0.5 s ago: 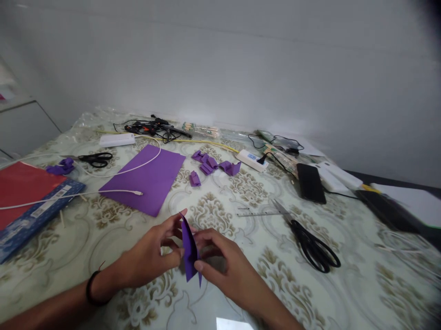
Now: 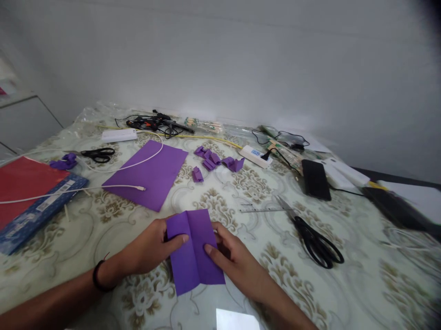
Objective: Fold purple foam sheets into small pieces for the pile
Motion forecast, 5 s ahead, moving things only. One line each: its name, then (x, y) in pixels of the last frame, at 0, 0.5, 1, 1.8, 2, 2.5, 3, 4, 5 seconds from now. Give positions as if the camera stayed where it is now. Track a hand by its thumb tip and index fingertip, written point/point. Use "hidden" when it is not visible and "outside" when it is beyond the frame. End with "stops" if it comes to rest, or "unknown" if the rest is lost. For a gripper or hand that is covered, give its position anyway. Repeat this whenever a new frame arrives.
small folded purple sheet: (194, 249) (192, 252) (190, 250) (187, 239) (186, 233) (189, 238) (196, 229) (195, 237) (196, 237)
clear plastic ruler: (265, 207) (265, 207) (265, 207) (265, 207) (265, 207) (265, 210) (262, 225) (250, 219) (245, 210)
left hand: (189, 235)/(190, 239) (188, 230)/(190, 238) (189, 230)/(194, 209) (186, 226)/(191, 242) (188, 238)/(188, 228) (184, 241)/(192, 239) (187, 250)/(205, 241) (178, 276)/(198, 252) (165, 253)/(196, 253)
right hand: (204, 243)/(196, 229) (217, 246)/(194, 238) (210, 254)/(195, 243) (207, 253)/(211, 211) (209, 247)/(196, 232) (255, 213)/(254, 207) (256, 201)/(254, 188) (218, 218)/(222, 228) (217, 226)/(216, 227)

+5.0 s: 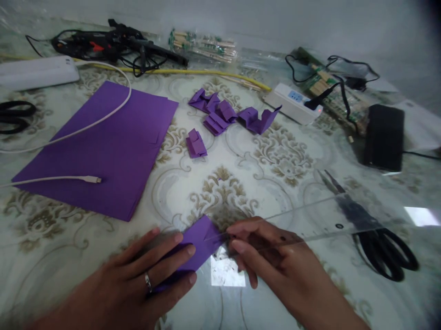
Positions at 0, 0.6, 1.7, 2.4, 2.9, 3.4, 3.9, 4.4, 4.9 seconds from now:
small folded purple sheet: (193, 247) (191, 244) (195, 249) (188, 257) (183, 261) (181, 261) (179, 266) (176, 269) (173, 271)
clear plastic ruler: (296, 225) (315, 230) (285, 244) (281, 252) (253, 259) (288, 237) (253, 258) (255, 271) (230, 290)
left hand: (143, 285)/(194, 280) (150, 290)/(196, 272) (164, 293)/(194, 263) (154, 303)/(185, 282) (144, 304)/(182, 278) (146, 306)/(174, 280) (144, 304)/(180, 261) (143, 288)/(181, 253) (142, 298)/(180, 253)
right hand: (229, 241)/(226, 238) (239, 236)/(234, 224) (226, 251)/(228, 251) (216, 265)/(219, 264) (224, 265)/(220, 254) (278, 234)/(265, 222) (247, 248)/(238, 238) (237, 258)/(229, 245) (216, 270)/(209, 258)

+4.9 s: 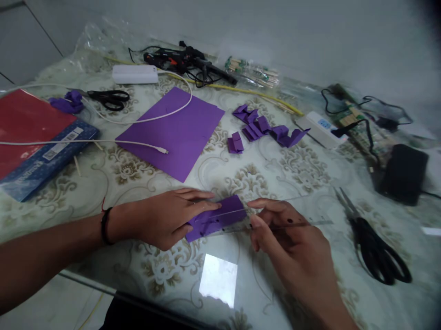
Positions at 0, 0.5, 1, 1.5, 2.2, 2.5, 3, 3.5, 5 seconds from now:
clear plastic ruler: (265, 216) (268, 220) (262, 220) (253, 223) (301, 211) (299, 211) (285, 214) (291, 212) (317, 208)
left hand: (190, 229)/(220, 208) (185, 234)/(223, 209) (184, 235)/(222, 209) (181, 233)/(225, 210) (195, 238)/(224, 207) (195, 238)/(216, 224) (195, 239)/(215, 217) (195, 237)/(214, 217) (193, 235)/(217, 236)
right hand: (252, 214)/(246, 209) (251, 218)/(245, 211) (247, 219)/(242, 212) (243, 222)/(237, 215) (281, 208)/(277, 203) (275, 210)/(270, 204) (268, 212)/(262, 206) (269, 213)/(263, 205) (290, 205)/(292, 218)

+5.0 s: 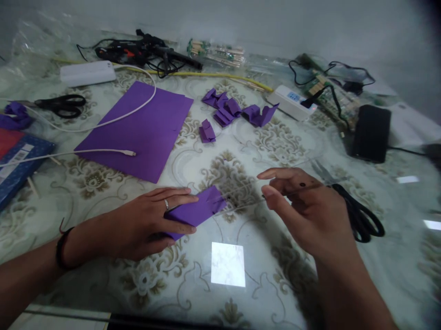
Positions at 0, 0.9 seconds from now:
clear plastic ruler: (284, 187) (292, 183)
right hand: (260, 189)/(263, 201) (270, 182)/(276, 197)

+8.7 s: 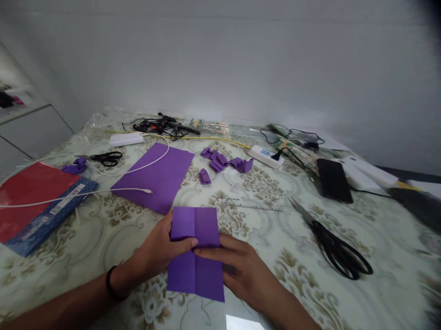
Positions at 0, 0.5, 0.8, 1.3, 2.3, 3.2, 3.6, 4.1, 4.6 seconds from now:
small folded purple sheet: (196, 252) (202, 237) (203, 242) (206, 248) (206, 256) (206, 258) (207, 260) (207, 262) (205, 266)
left hand: (196, 237)/(192, 221) (191, 231)/(198, 227) (201, 253)/(203, 221) (198, 247)/(207, 227) (195, 248)/(209, 233) (195, 241)/(209, 234) (197, 246)/(211, 237) (197, 247)/(210, 239) (200, 251)/(214, 248)
right hand: (206, 263)/(191, 255) (215, 251)/(208, 260) (211, 246)/(206, 254) (212, 246)/(217, 267) (210, 245)/(213, 256) (212, 246)/(220, 261) (213, 243)/(215, 259) (214, 243)/(215, 259) (211, 244)/(211, 262)

